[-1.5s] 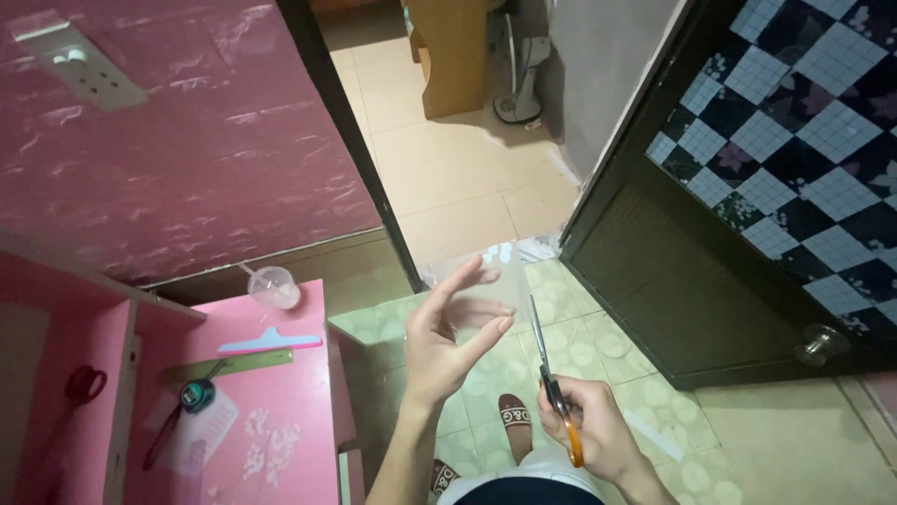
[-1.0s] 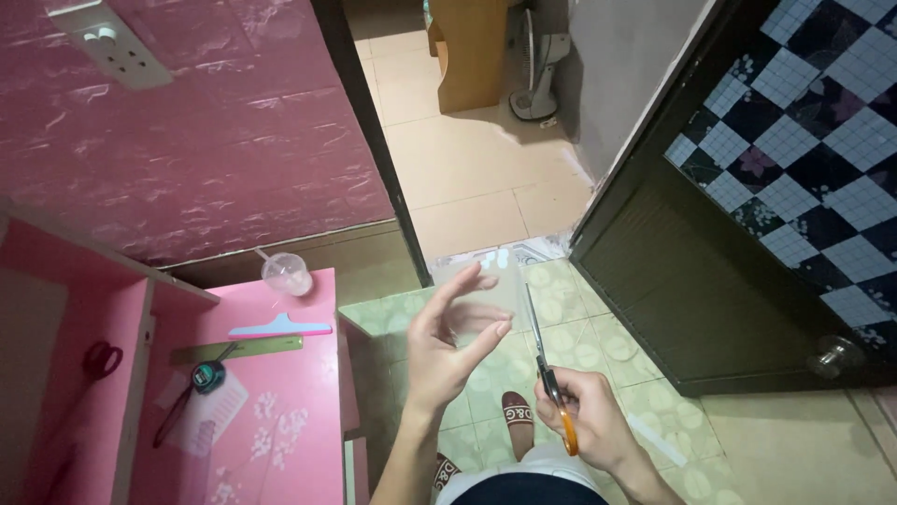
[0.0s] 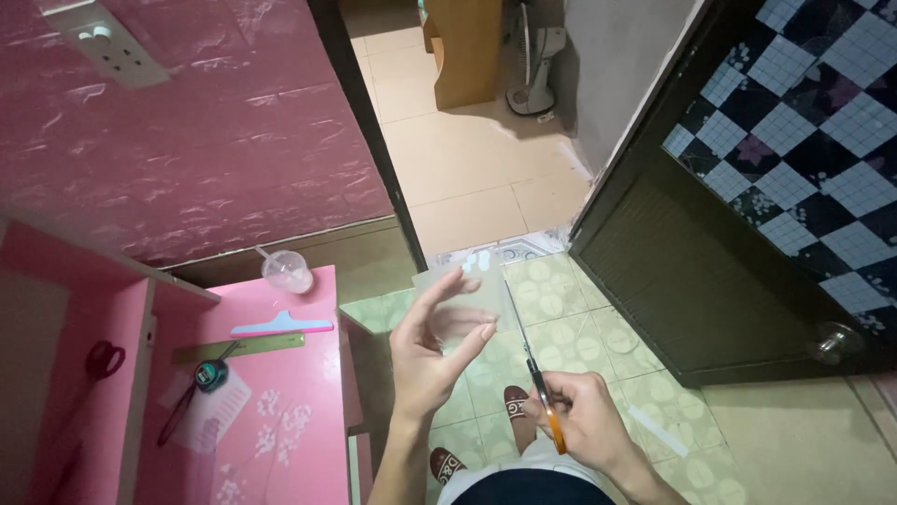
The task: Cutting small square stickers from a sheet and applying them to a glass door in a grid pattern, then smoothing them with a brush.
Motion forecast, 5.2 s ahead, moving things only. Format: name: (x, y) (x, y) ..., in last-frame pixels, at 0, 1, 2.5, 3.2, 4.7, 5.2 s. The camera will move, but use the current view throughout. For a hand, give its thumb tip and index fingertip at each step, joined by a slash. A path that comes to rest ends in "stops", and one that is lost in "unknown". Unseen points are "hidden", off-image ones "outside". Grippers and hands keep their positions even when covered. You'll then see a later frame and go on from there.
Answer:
orange and black handled scissors: (534, 369) (533, 370) (532, 353) (537, 352) (602, 258) (506, 241)
translucent square sticker: (464, 293) (466, 301) (472, 296) (478, 300) (476, 274) (415, 269)
left hand: (492, 326)/(458, 271) (494, 334)/(460, 278) (499, 330)/(471, 277) (506, 333)/(482, 281) (487, 331)/(441, 258) (468, 333)/(384, 269)
right hand: (518, 400)/(535, 416) (519, 403)/(565, 424) (515, 382)/(564, 408) (518, 381)/(566, 406) (546, 280)/(534, 270) (451, 283)/(456, 286)

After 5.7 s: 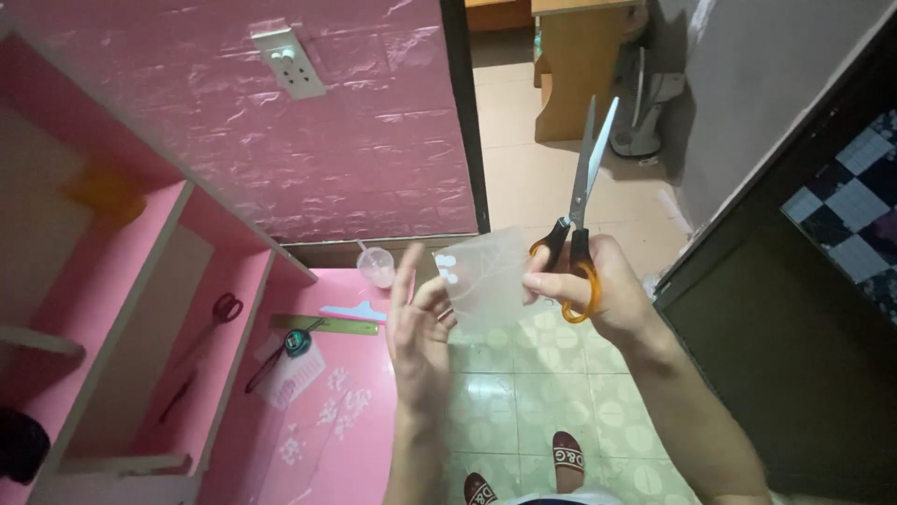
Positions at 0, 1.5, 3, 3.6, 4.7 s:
orange and black handled scissors: (576, 224) (551, 214) (574, 231) (562, 234) (528, 219)
translucent square sticker: (484, 278) (461, 263) (400, 252) (408, 246) (454, 254)
left hand: (416, 299)/(411, 252) (447, 271)/(440, 242) (420, 266)/(388, 252) (410, 264)/(382, 237) (453, 270)/(432, 239)
right hand: (510, 283)/(514, 273) (492, 258)/(500, 249) (549, 254)/(544, 280) (535, 258)/(533, 280) (478, 255)/(485, 243)

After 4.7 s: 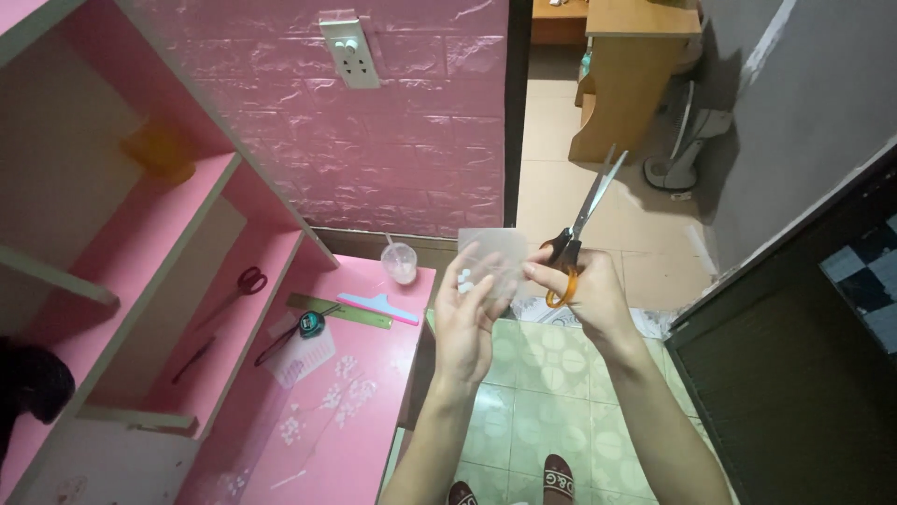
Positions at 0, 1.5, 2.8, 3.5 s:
orange and black handled scissors: (572, 238) (620, 305) outside outside
translucent square sticker: (492, 262) (557, 309) outside outside
left hand: (489, 278)/(470, 244) (547, 309)/(540, 284) outside outside
right hand: (517, 267)/(525, 255) (581, 318)/(590, 317) outside outside

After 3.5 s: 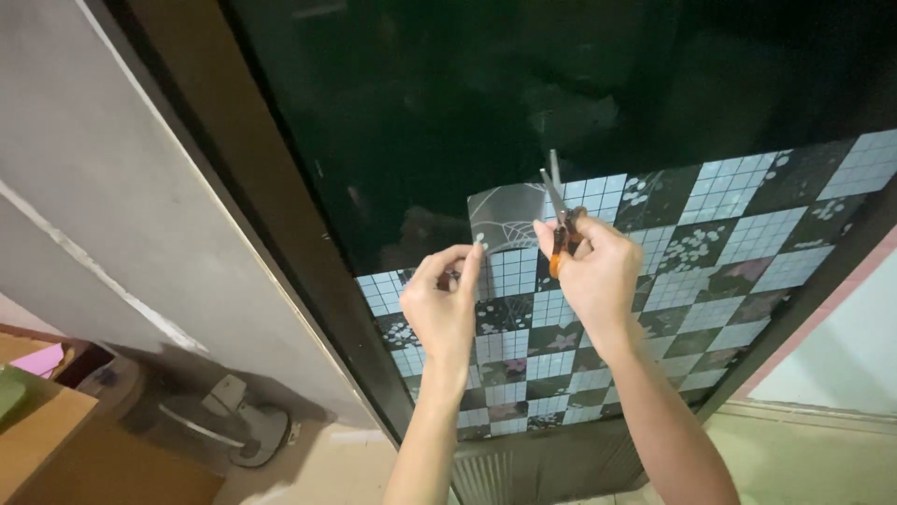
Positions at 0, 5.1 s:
left hand: (478, 248)/(475, 250) (547, 302)/(544, 256)

